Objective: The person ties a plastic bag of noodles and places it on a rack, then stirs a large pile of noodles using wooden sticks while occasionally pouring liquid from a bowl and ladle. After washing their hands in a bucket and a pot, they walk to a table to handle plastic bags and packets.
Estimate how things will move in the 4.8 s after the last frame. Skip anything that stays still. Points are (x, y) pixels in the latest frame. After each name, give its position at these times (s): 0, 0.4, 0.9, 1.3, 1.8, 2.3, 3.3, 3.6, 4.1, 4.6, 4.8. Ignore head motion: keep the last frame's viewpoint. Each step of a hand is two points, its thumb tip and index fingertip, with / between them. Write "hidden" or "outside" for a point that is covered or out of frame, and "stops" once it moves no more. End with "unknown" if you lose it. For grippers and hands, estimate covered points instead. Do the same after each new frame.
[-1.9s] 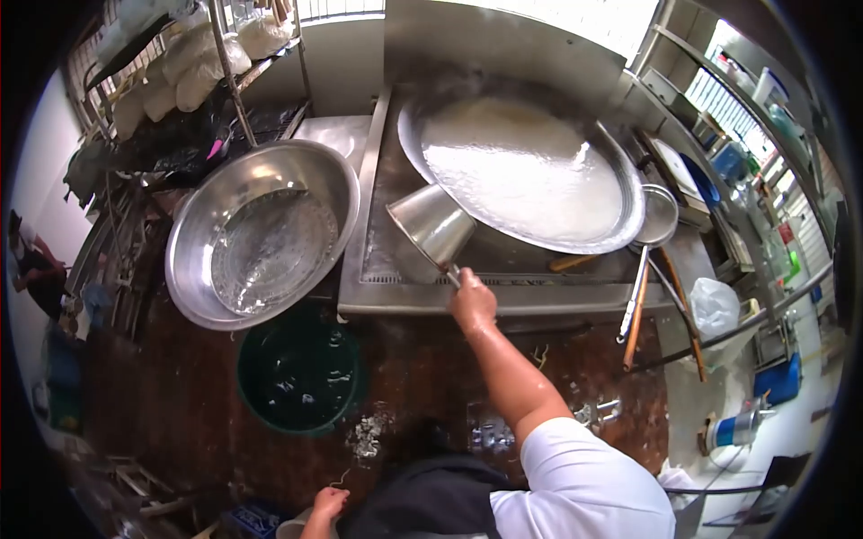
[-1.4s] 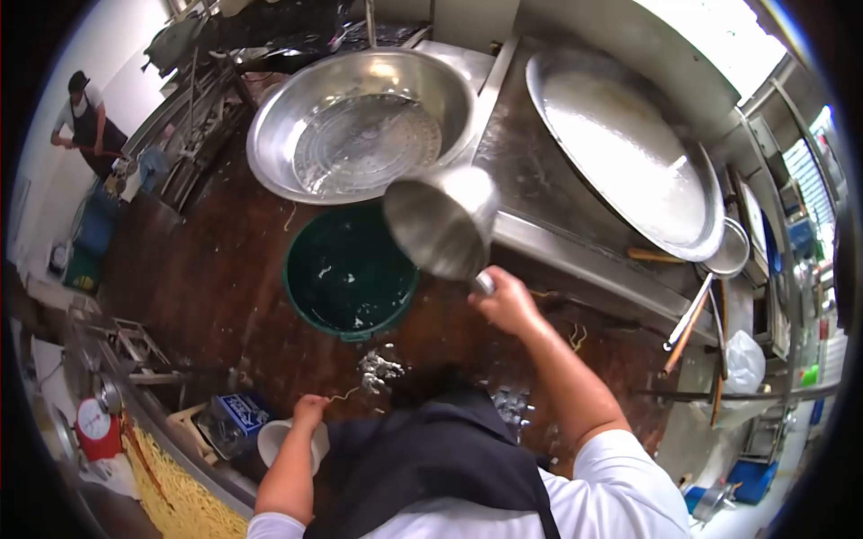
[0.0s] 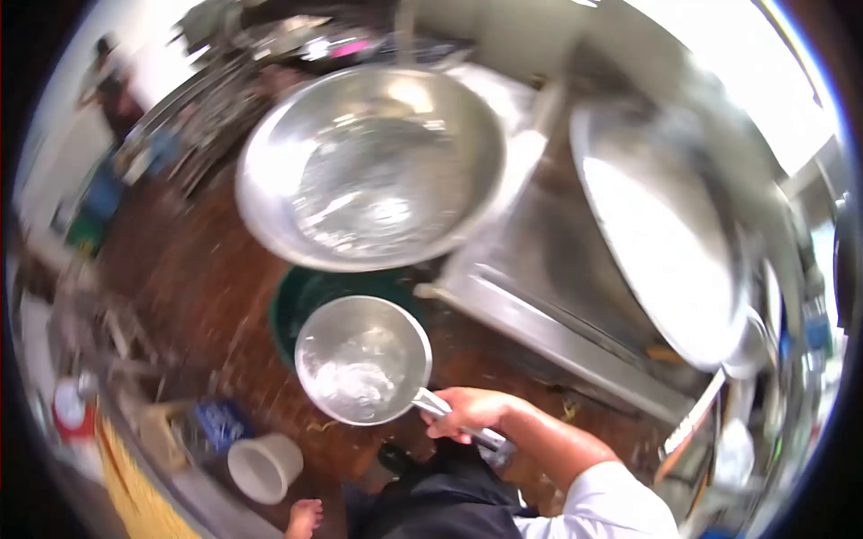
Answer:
steel dipper ladle: (367, 362) (584, 255) (688, 196) (618, 162) (359, 326) (343, 343) (656, 220) (678, 191) (572, 241) hidden hidden
left hand: (319, 500)/(318, 502) (329, 443)/(327, 442) (308, 459)/(310, 463) (318, 461)/(317, 462) outside outside (310, 466)/(311, 477) (318, 475)/(320, 487) (306, 486)/(312, 493) (249, 500)/(256, 502) (210, 464)/(213, 461)
right hand: (428, 432)/(435, 421) (591, 361)/(593, 357) (703, 233)/(702, 228) (632, 283)/(603, 282) (383, 364)/(388, 357) (372, 369)/(379, 364) (680, 276)/(673, 266) (696, 241)/(691, 229) (533, 283)/(533, 288) (513, 233)/(526, 204) (357, 206)/(360, 193)

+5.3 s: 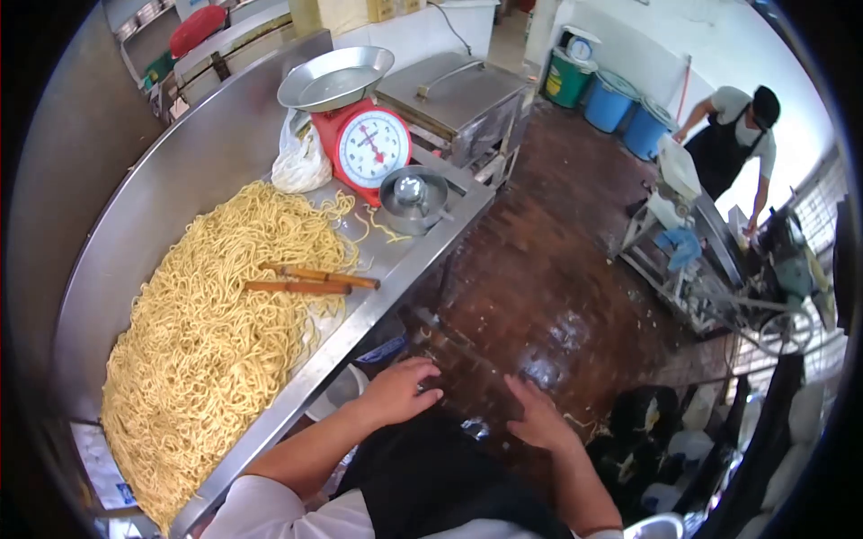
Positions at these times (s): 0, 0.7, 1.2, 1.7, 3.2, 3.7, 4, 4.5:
left hand: (439, 392)/(436, 370) (559, 179)/(555, 175) (566, 93)/(560, 93) (556, 52)/(559, 51) (490, 33)/(491, 38) (421, 23)/(425, 30) (417, 19)/(421, 24) (351, 23)/(354, 28)
right hand: (509, 420)/(511, 378) (586, 217)/(590, 196) (584, 81)/(581, 72) (578, 65)/(577, 63) (501, 16)/(503, 19) (465, 20)/(468, 23) (412, 4)/(415, 7) (365, 7)/(367, 8)

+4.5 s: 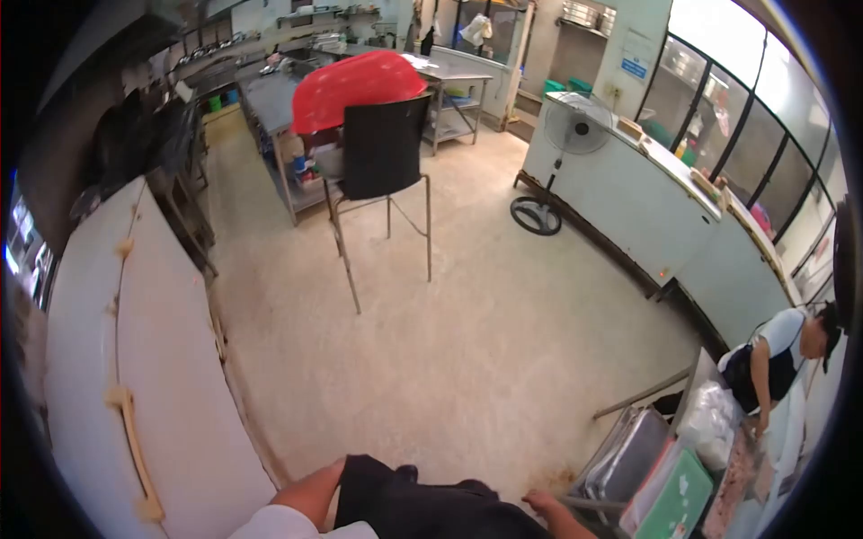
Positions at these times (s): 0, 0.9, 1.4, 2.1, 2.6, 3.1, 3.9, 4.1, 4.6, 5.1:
left hand: (365, 465)/(361, 470) (453, 268)/(447, 281) (447, 201)/(442, 210) (406, 142)/(405, 150) (383, 114)/(386, 117) (395, 76)/(396, 78) (395, 60)/(393, 61) (397, 60)/(398, 59) (401, 61)/(401, 59) (402, 52)/(403, 50)
right hand: (518, 497)/(522, 499) (545, 237)/(549, 247) (522, 201)/(529, 208) (465, 143)/(471, 151) (427, 93)/(431, 99) (405, 72)/(405, 75) (413, 59)/(415, 61) stops

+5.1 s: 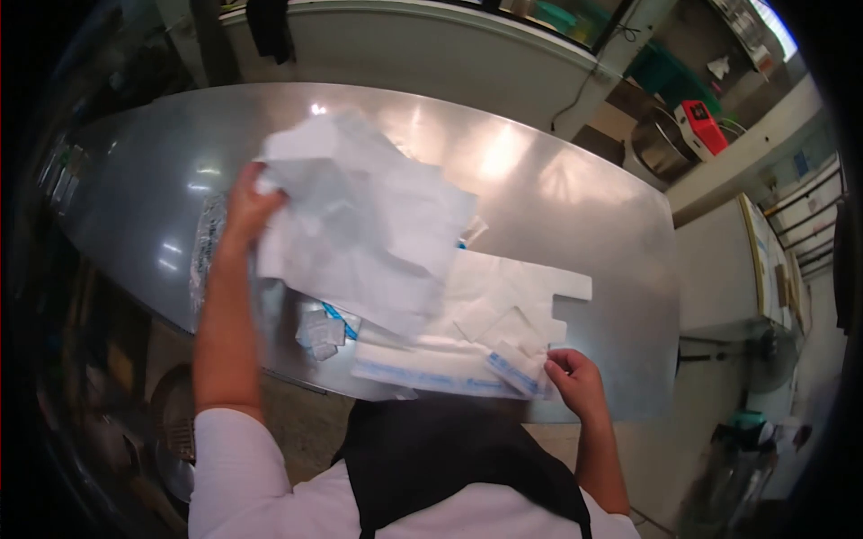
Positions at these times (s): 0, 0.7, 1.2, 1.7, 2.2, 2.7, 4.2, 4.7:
stack of plain white plastic bags: (361, 222) (299, 206) stops
left hand: (285, 191)/(272, 161) (239, 262)/(239, 237) (507, 455)/(511, 446) (506, 453)/(501, 451) (522, 457)/(521, 453) (512, 473)/(510, 462) (305, 351)/(300, 340) (320, 339)/(322, 333)
right hand: (548, 363)/(551, 354) (525, 424)/(527, 424) (510, 451)/(501, 438) (508, 462)/(498, 457) (480, 451)/(470, 444) (513, 481)/(506, 478) (336, 338)/(337, 315) (330, 332)/(332, 312)

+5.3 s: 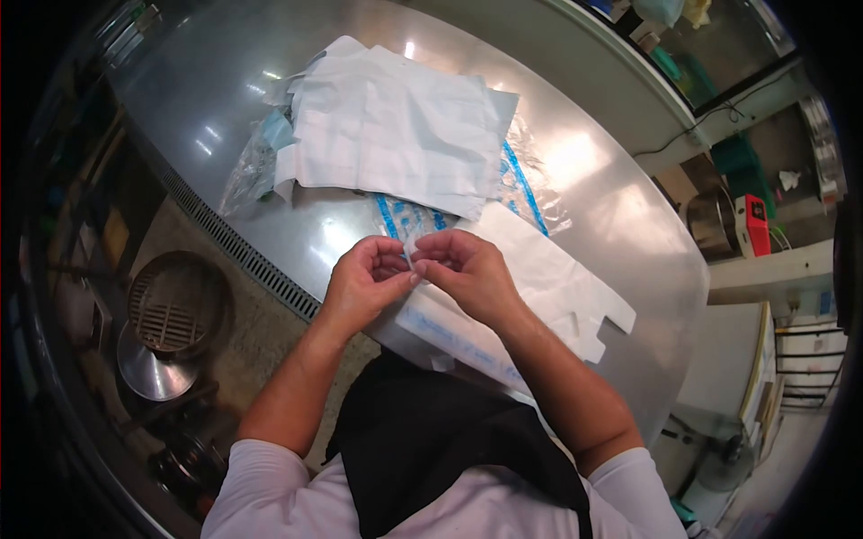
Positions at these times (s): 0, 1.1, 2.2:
small printed packets: (410, 256) (431, 271) (427, 230)
left hand: (414, 270)/(405, 250) (414, 259)/(409, 255) (408, 243)/(413, 250)
right hand: (420, 263)/(420, 245) (443, 257)/(439, 255) (467, 262)/(464, 242)

